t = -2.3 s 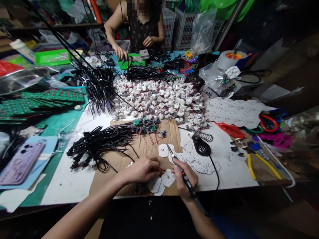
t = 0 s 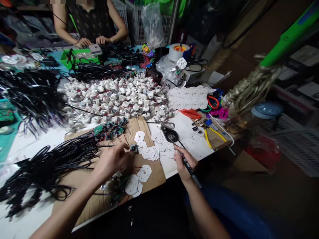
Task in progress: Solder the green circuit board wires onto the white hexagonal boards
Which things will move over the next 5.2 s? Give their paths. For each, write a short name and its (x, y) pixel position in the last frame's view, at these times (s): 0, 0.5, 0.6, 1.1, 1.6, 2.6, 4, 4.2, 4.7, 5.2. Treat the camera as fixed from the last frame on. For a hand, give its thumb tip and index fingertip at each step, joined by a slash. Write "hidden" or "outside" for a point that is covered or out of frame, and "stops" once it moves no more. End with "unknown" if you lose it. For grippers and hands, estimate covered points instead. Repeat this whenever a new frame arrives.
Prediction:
soldering iron: (185, 163) (181, 161) (181, 161) (177, 162) (160, 158) (142, 161) hidden (149, 168) stops
white hexagonal board: (140, 137) (140, 137) (140, 137) (140, 137) (140, 137) (131, 150) stops
green circuit board with wires: (134, 148) (135, 145) (135, 145) (130, 142) hidden hidden hidden hidden hidden hidden
left hand: (128, 153)/(128, 152) (133, 151)/(132, 150) (134, 151)/(132, 150) (131, 138)/(130, 142) (134, 141)/(137, 143) (126, 150)/(124, 154) outside (81, 143)/(83, 145) (125, 149)/(125, 152) (125, 149)/(124, 152)
right hand: (178, 151)/(175, 146) (173, 148)/(170, 144) (173, 148)/(170, 144) (170, 152)/(167, 147) (153, 147)/(149, 140) (135, 156)/(131, 149) unknown

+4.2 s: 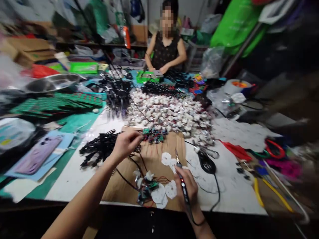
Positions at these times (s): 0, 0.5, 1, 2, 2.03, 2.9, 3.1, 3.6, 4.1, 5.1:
soldering iron: (183, 185) (182, 184) (180, 185) (182, 184) (182, 184) (180, 185) (180, 185) (178, 185) (182, 185) (219, 197)
left hand: (140, 135)/(139, 137) (160, 155)/(158, 157) (159, 155)/(157, 157) (159, 155)/(157, 157) (159, 155)/(157, 157) (157, 155)/(157, 158) (157, 155)/(157, 158) (158, 154)/(157, 157) stops
right hand: (178, 174)/(174, 167) (176, 174)/(173, 165) (174, 176)/(170, 167) (176, 175)/(172, 167) (176, 175)/(172, 167) (173, 175)/(169, 168) (172, 174)/(168, 167) (171, 175)/(167, 168) (174, 175)/(170, 167) (212, 179)/(208, 173)

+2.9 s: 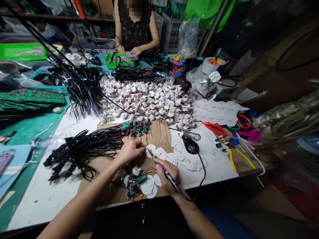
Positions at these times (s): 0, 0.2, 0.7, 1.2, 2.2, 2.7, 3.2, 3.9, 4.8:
soldering iron: (166, 173) (166, 173) (165, 174) (168, 173) (201, 175) (196, 176) (166, 176) stops
right hand: (159, 165)/(154, 159) (158, 165)/(154, 159) (157, 166)/(152, 160) (160, 165)/(156, 159) (195, 160)/(191, 155) (188, 163)/(184, 156) (158, 167)/(153, 161) (159, 167)/(155, 161) (157, 167)/(152, 162)

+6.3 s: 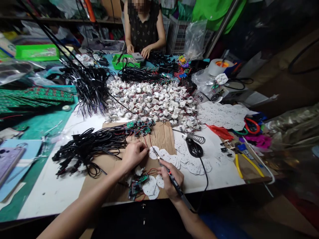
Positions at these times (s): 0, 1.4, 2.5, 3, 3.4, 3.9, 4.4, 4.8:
left hand: (146, 148)/(145, 151) (124, 113)/(122, 115) (144, 150)/(142, 153) (144, 151)/(143, 156) (146, 150)/(144, 154) stops

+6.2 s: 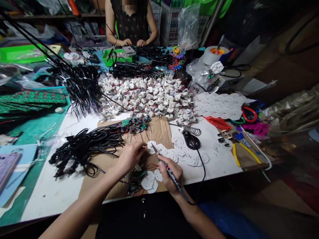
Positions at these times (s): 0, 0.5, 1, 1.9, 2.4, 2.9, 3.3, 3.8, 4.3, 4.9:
soldering iron: (169, 171) (171, 172) (169, 172) (169, 173) (168, 174) (172, 173) (172, 172) (174, 170) (165, 154) (172, 152)
white hexagonal board: (152, 147) (152, 147) (152, 147) (152, 147) (152, 147) (152, 147) (152, 147) (157, 160) (154, 152) (154, 152)
left hand: (145, 148)/(147, 148) (145, 148)/(144, 151) (146, 148)/(144, 152) (146, 149)/(145, 151) (145, 149)/(145, 151) (146, 149)/(145, 152) (148, 158)/(147, 150) (143, 158)/(145, 153) (119, 128)/(119, 128) (134, 149)/(136, 147)
right hand: (162, 163)/(158, 156) (162, 162)/(158, 156) (161, 164)/(157, 159) (161, 164)/(157, 158) (160, 165)/(155, 160) (163, 164)/(159, 157) (165, 164)/(160, 158) (167, 160)/(164, 153) (160, 149)/(155, 141) (169, 148)/(163, 141)

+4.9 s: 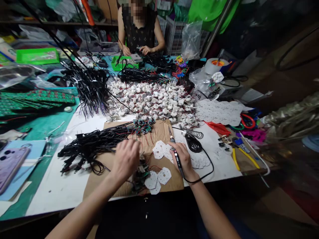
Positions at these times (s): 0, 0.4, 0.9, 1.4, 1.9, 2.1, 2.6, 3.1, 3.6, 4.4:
soldering iron: (176, 153) (179, 152) (166, 144) (175, 145) (171, 145) (166, 143) (196, 168) (209, 173) (205, 172) (170, 155)
white hexagonal board: (159, 152) (161, 168) (160, 163) stops
green circuit board with wires: (132, 124) (132, 124) (132, 124) (132, 124) (132, 124) (134, 144) (133, 150) (131, 147) hidden hidden
left hand: (139, 149)/(141, 147) (156, 173)/(156, 176) (149, 154)/(149, 156) (155, 148)/(158, 146) (128, 141)/(129, 142) (130, 142)/(127, 144) (133, 144)/(131, 147) (138, 145)/(135, 145) (142, 142)/(142, 142) (148, 144)/(148, 145)
right hand: (172, 149)/(167, 142) (174, 147)/(170, 140) (161, 139)/(155, 134) (171, 139)/(168, 133) (166, 142)/(160, 138) (164, 141)/(156, 139) (188, 158)/(185, 151) (201, 159)/(199, 152) (198, 158)/(196, 151) (166, 151)/(165, 144)

